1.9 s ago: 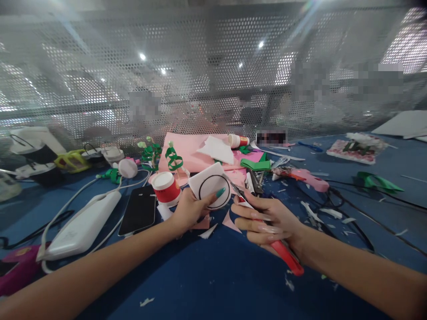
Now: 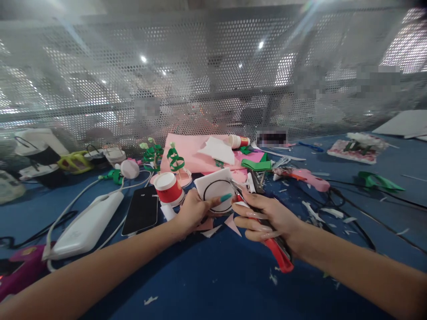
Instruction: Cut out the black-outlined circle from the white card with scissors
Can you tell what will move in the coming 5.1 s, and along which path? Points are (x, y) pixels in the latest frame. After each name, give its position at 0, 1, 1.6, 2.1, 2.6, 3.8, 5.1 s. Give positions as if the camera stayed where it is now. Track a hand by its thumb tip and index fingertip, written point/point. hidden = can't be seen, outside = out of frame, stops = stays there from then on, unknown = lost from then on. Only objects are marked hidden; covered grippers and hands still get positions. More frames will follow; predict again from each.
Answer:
white card with black-outlined circle: (216, 190) (219, 192) (216, 190) (216, 189) (215, 190) (204, 182) (214, 188)
red-handled cutter: (265, 228) (269, 231) (263, 230) (266, 231) (265, 238) (263, 239) (267, 232)
left hand: (228, 199)/(225, 190) (231, 202)/(232, 187) (227, 199)/(224, 187) (228, 197)/(223, 185) (226, 197)/(224, 188) (214, 184)/(208, 175) (224, 195)/(219, 186)
right hand: (239, 189)/(249, 209) (239, 187)/(259, 213) (237, 185)/(253, 216) (238, 187)/(256, 218) (239, 194)/(256, 221) (238, 194)/(261, 231) (239, 189)/(261, 218)

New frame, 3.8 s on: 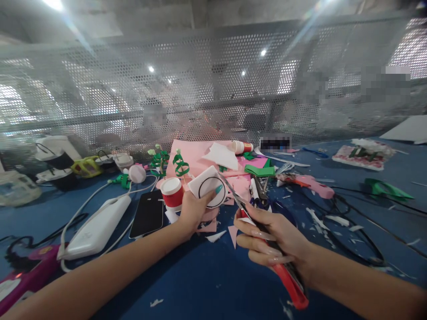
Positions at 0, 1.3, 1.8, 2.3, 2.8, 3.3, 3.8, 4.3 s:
white card with black-outlined circle: (209, 188) (218, 193) (219, 195) (219, 196) (220, 199) stops
left hand: (219, 190)/(213, 181) (228, 200)/(224, 192) (228, 201)/(223, 192) (231, 204)/(228, 195) (232, 207)/(229, 193) (229, 202)/(225, 191) (234, 210)/(231, 198) (235, 206)/(231, 195)
right hand: (242, 200)/(263, 236) (243, 195)/(264, 223) (242, 198)/(255, 221) (242, 201)/(256, 223) (242, 201)/(246, 217) (240, 203)/(254, 225) (241, 204)/(249, 221) (240, 201)/(246, 217)

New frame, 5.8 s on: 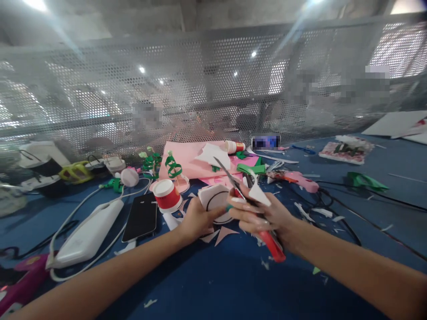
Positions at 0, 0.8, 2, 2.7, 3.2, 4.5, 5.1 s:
white card with black-outlined circle: hidden (206, 191) (208, 190) (208, 189) (207, 189) hidden (213, 196)
red-handled cutter: (255, 215) (259, 192) (249, 212) (247, 219) (250, 224) (248, 225) (250, 229)
right hand: (234, 183)/(248, 202) (246, 173)/(253, 181) (234, 189)/(238, 195) (229, 196)/(231, 203) (228, 198)/(236, 210) (227, 198)/(234, 209) (228, 202)/(236, 214)

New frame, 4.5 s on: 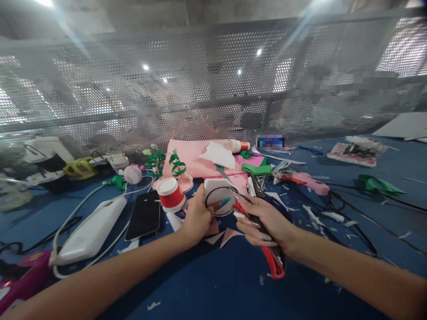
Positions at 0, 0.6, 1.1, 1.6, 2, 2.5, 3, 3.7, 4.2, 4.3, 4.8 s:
red-handled cutter: (258, 229) (261, 233) (264, 238) (264, 236) (261, 233) (260, 239) (268, 241) (266, 238) (269, 241) (268, 242) (263, 236)
right hand: (235, 199)/(242, 211) (237, 204)/(245, 217) (238, 205)/(242, 216) (240, 195)/(255, 222) (238, 194)/(252, 221) (238, 197)/(248, 220) (242, 198)/(259, 224) (238, 199)/(251, 222) (240, 204)/(249, 218) (240, 204)/(250, 220) (236, 202)/(239, 214)

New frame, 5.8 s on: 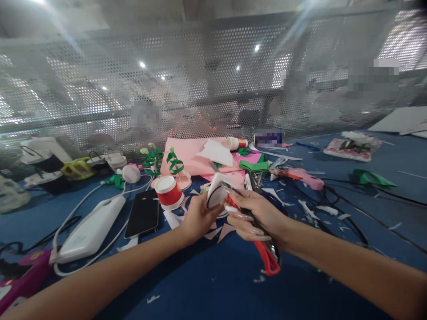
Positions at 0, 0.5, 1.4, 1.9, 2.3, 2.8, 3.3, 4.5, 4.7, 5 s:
red-handled cutter: (253, 224) (255, 233) (251, 229) (259, 205) (250, 213) (249, 212) (252, 225) stops
left hand: (227, 202)/(224, 205) (228, 201)/(223, 201) (226, 207)/(222, 211) (226, 200)/(223, 194) (223, 194)/(218, 191) (223, 197)/(217, 195) (222, 197)/(218, 191) (227, 201)/(223, 193) (228, 202)/(226, 192) (230, 204)/(226, 194)
right hand: (226, 194)/(230, 204) (226, 197)/(234, 206) (225, 199)/(232, 208) (242, 178)/(252, 194) (236, 191)/(239, 199) (236, 194)/(241, 169) (235, 198)/(235, 177) (233, 201)/(231, 181) stops

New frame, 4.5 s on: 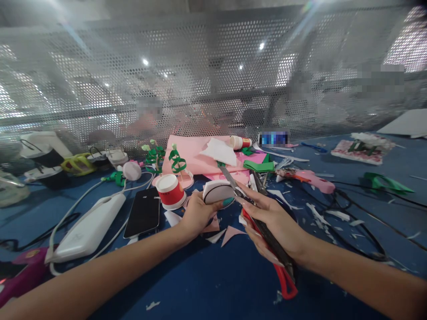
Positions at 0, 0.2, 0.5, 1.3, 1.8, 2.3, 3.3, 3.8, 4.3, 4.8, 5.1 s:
white card with black-outlined circle: (219, 193) (219, 193) (220, 194) (221, 196) (222, 195) (215, 190) (214, 189) (217, 191) (215, 191) (211, 188) (214, 190)
red-handled cutter: (264, 231) (264, 231) (263, 229) (263, 230) (264, 231) (249, 221) (250, 222) (253, 223) (249, 217) (249, 225) (252, 227)
left hand: (232, 203)/(228, 193) (234, 204)/(231, 193) (236, 205)/(231, 195) (235, 207)/(233, 196) (234, 208)/(234, 198) (231, 201)/(228, 200) (227, 198)/(221, 189) (228, 203)/(225, 199) (228, 199)/(224, 195) (221, 196)/(218, 189) (226, 199)/(221, 194)
right hand: (241, 203)/(237, 181) (241, 202)/(236, 180) (241, 202)/(236, 179) (240, 202)/(236, 178) (242, 203)/(235, 177) (236, 202)/(231, 186) (237, 204)/(240, 212) (238, 202)/(242, 212) (237, 198)/(247, 217) (235, 207)/(243, 222) (237, 207)/(243, 219)

